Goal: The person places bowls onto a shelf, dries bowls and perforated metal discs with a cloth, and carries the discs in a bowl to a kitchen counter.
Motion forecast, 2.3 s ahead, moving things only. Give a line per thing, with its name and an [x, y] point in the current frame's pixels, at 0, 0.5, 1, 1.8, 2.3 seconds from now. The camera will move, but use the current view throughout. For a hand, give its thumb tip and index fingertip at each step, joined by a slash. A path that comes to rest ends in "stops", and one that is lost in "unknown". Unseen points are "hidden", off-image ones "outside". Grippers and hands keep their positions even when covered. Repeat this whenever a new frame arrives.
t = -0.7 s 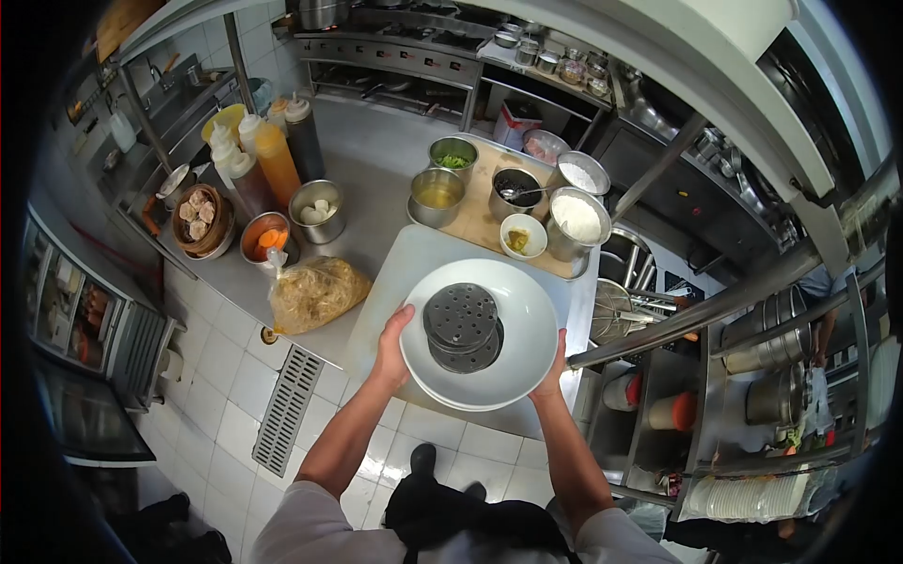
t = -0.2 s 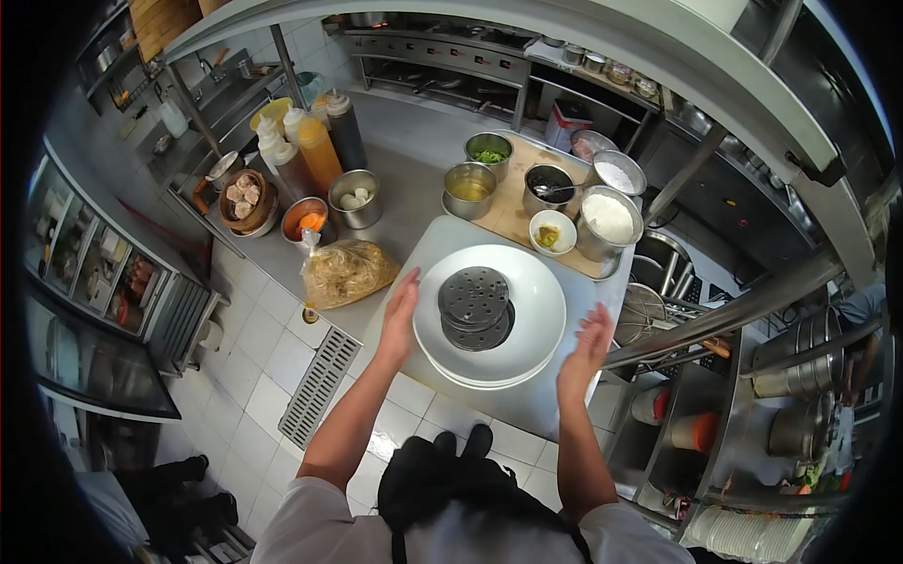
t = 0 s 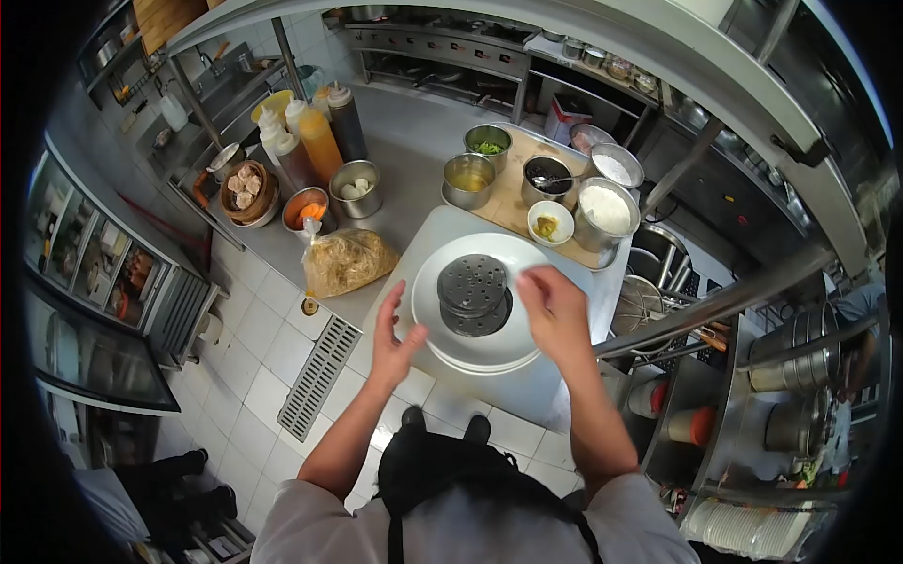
stack of perforated metal discs: [474, 295] [465, 300] [458, 297] [322, 296] [253, 277]
left hand: [425, 327]/[398, 282] [454, 362]/[410, 298] [451, 361]/[413, 299] [276, 274]/[342, 257] [219, 271]/[276, 253]
right hand: [526, 280]/[531, 275] [452, 308]/[499, 282] [447, 307]/[480, 281] [346, 315]/[347, 281] [215, 56]/outside

